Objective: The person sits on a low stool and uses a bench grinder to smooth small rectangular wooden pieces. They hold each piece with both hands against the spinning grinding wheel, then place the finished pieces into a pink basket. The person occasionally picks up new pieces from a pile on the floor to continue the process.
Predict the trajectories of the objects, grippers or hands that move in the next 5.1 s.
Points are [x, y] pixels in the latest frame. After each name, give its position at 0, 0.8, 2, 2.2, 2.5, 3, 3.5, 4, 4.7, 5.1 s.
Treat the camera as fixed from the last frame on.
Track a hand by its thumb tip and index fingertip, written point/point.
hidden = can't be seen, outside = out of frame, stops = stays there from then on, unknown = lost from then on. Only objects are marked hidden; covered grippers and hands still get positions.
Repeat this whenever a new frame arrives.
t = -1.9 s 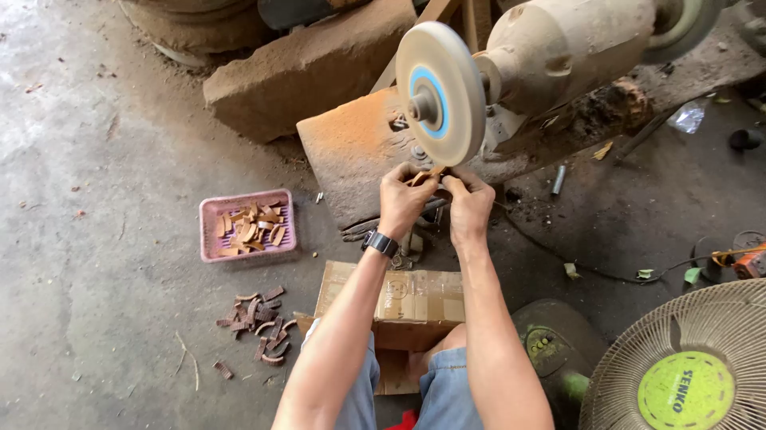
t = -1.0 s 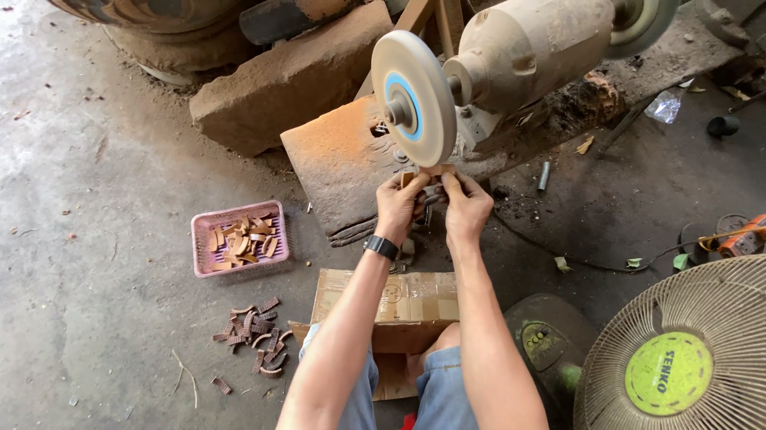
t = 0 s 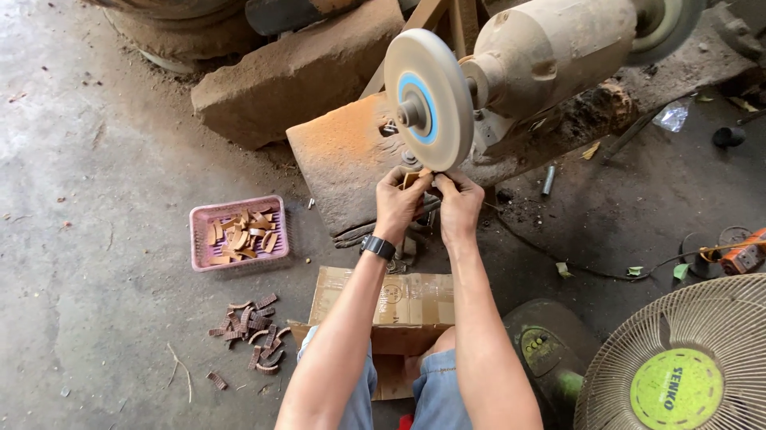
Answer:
small curved wooden piece: [431, 173] [423, 177] [470, 194] [471, 194] [467, 193] [456, 191] stops
small curved wooden piece: [409, 179] [400, 191] [431, 194] [434, 199] [436, 187] [428, 177] stops
left hand: [428, 173]/[422, 179] [420, 188]/[412, 192] [431, 195]/[432, 212] [427, 192]/[433, 202] [434, 199]/[431, 190] [428, 187]/[422, 185] stops
right hand: [439, 175]/[436, 162] [433, 187]/[430, 171] [442, 187]/[441, 183] [447, 183]/[445, 176] [442, 184]/[440, 179] [435, 180]/[436, 171] stops

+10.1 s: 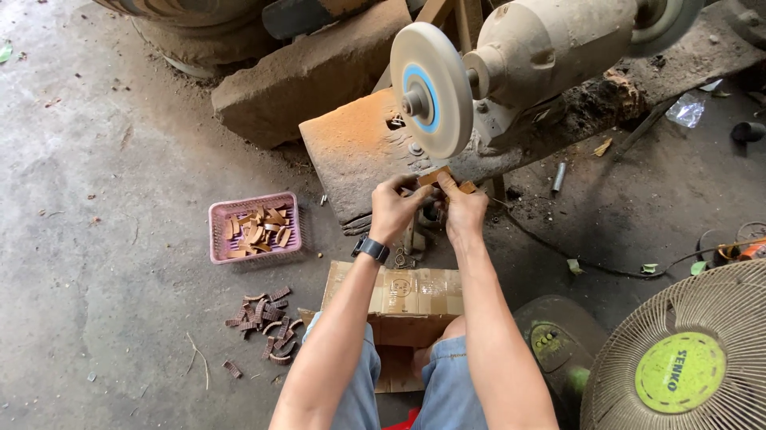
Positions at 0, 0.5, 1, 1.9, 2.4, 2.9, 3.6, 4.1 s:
left hand: [427, 188]/[417, 177] [424, 172]/[426, 173] [418, 179]/[416, 180] [427, 187]/[420, 190] [424, 181]/[420, 183] [431, 185]/[424, 187] [419, 172]/[420, 174] [418, 172]/[415, 175]
right hand: [441, 174]/[446, 170] [442, 167]/[443, 165] [433, 174]/[440, 166] [439, 185]/[436, 169] [435, 183]/[430, 169] [442, 183]/[438, 173] [442, 183]/[446, 173] [437, 171]/[439, 169]

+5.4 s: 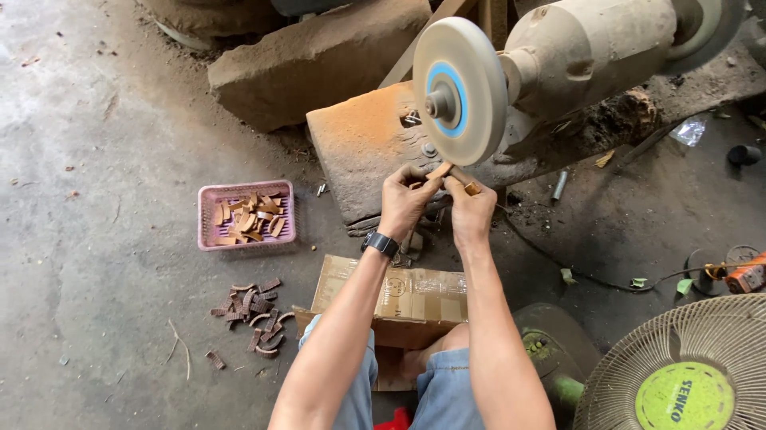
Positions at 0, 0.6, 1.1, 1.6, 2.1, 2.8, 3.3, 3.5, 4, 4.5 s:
small curved wooden piece: [439, 171] [454, 176] [468, 195] [483, 186] [472, 181] stops
small curved wooden piece: hidden hidden [436, 198] [452, 171] [445, 169] stops
left hand: [439, 177]/[430, 180] [443, 187]/[438, 190] [430, 178]/[447, 200] [448, 184]/[446, 171] [443, 179]/[439, 177] [442, 181]/[436, 178] [444, 181]/[439, 177] stops
right hand: [449, 179]/[447, 164] [459, 176]/[459, 171] [446, 198]/[442, 191] [458, 176]/[457, 172] [451, 170]/[451, 166] stops

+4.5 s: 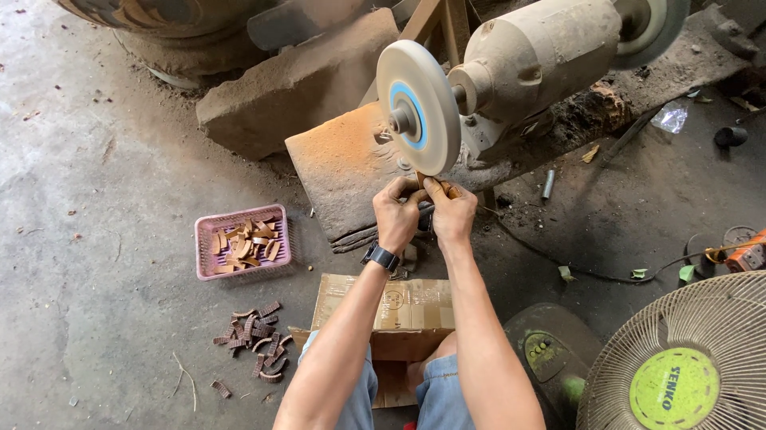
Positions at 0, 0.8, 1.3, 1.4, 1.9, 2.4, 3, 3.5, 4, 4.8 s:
small curved wooden piece: [449, 189] [449, 189] [449, 189] [449, 189] [451, 190] [449, 189] [439, 189] [451, 186] [467, 184] [462, 183]
small curved wooden piece: [421, 179] [421, 180] [424, 181] [423, 181] [425, 181] [421, 179] [407, 185] [413, 174] [440, 179] [430, 177]
left hand: [423, 190]/[419, 186] [424, 190]/[420, 185] [423, 189]/[422, 183] [422, 188]/[420, 182] [424, 189]/[422, 182] [420, 189]/[418, 183] [408, 192]/[403, 184] [408, 182]/[408, 181] [431, 181]/[433, 179] [430, 178]/[427, 180]
right hand: [428, 180]/[428, 176] [429, 179]/[429, 175] [431, 176]/[431, 173] [429, 177]/[429, 176] [432, 176]/[432, 175] [427, 178]/[429, 172] [415, 182]/[416, 177] [426, 174]/[428, 168] [450, 169]/[450, 166] [442, 178]/[440, 175]

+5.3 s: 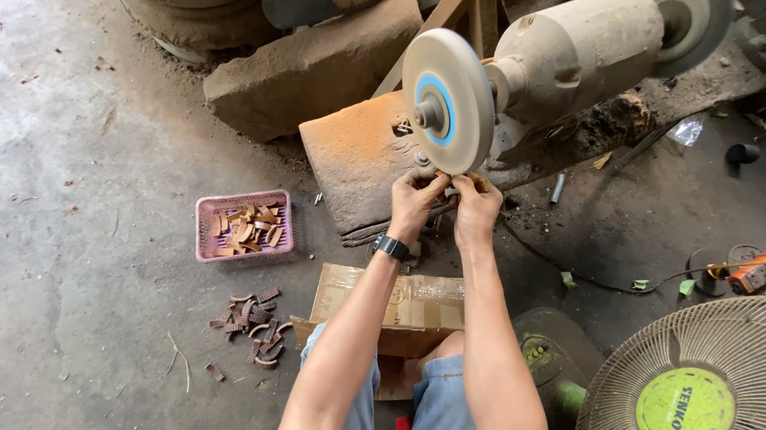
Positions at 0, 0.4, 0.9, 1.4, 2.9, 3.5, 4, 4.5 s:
left hand: [444, 176]/[440, 175] [433, 184]/[428, 183] [441, 186]/[433, 188] [438, 173]/[439, 173] [443, 179]/[434, 179] [442, 179]/[434, 179] [440, 183]/[433, 181] [431, 179]/[423, 177]
right hand: [457, 176]/[455, 170] [445, 186]/[445, 181] [444, 179]/[443, 175] [459, 181]/[464, 191] [457, 179]/[455, 178] [454, 178]/[452, 172] [455, 183]/[454, 176] [444, 177]/[444, 176]

